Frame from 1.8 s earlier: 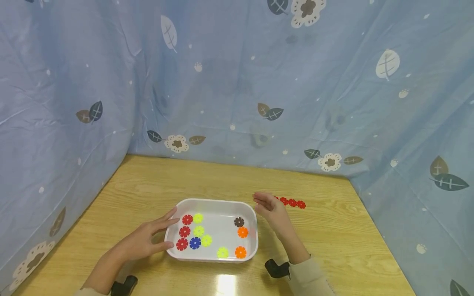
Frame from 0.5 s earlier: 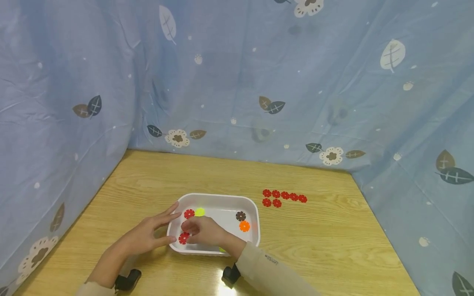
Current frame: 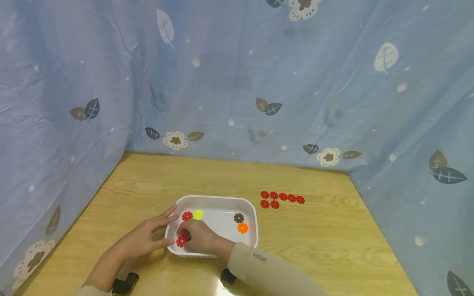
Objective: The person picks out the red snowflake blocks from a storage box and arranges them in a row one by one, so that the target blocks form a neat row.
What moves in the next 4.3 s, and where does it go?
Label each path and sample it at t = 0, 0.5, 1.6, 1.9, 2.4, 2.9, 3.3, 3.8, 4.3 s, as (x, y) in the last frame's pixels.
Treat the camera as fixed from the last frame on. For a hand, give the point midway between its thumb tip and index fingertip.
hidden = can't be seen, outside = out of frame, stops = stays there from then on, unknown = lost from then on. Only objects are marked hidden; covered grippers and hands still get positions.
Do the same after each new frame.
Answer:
red snowflake block: (181, 242) (180, 244) (180, 246) (180, 245) (190, 231) (219, 208) (251, 201) (279, 198) (285, 203)
right hand: (183, 242) (181, 246) (179, 248) (181, 245) (191, 232) (221, 209) (253, 202) (282, 199) (290, 203)

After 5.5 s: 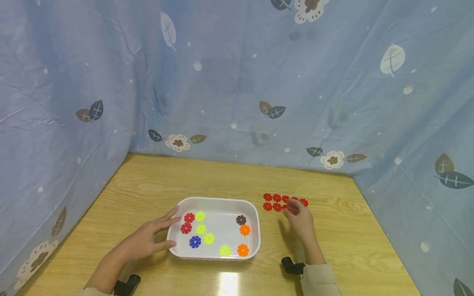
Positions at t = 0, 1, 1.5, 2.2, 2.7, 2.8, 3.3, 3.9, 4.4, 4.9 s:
red snowflake block: (186, 228) (186, 228) (186, 228) (186, 228) (186, 229) (186, 229) (185, 231) (185, 230) (187, 226) (193, 219)
right hand: (286, 205) (208, 211) (187, 220) (188, 229) (186, 231) (186, 231) (185, 234) (185, 233) (186, 228) (194, 220)

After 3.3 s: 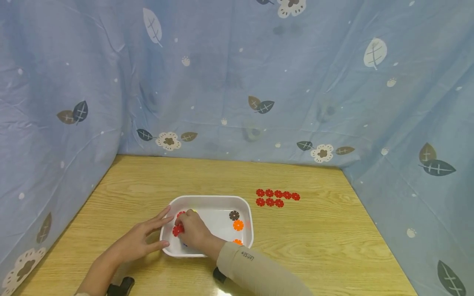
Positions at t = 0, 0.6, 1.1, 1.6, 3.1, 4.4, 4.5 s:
red snowflake block: (177, 230) (177, 230) (178, 225) (184, 218) (279, 197) (288, 203) (288, 203)
right hand: (178, 233) (178, 232) (178, 227) (186, 219) (284, 197) (295, 203) (294, 202)

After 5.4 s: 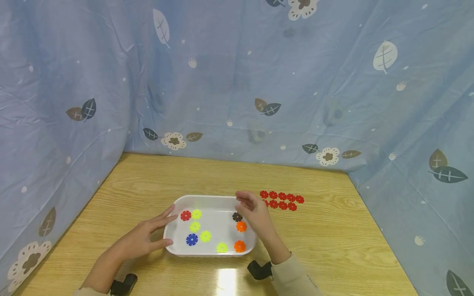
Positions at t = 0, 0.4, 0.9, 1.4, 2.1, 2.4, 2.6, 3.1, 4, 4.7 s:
red snowflake block: (186, 215) (186, 215) (186, 215) (186, 215) (185, 217) (184, 219) (184, 219) (181, 220) (192, 217) (239, 201)
right hand: (237, 201) (201, 205) (183, 206) (184, 212) (185, 217) (184, 220) (184, 221) (183, 222) (192, 218) (242, 202)

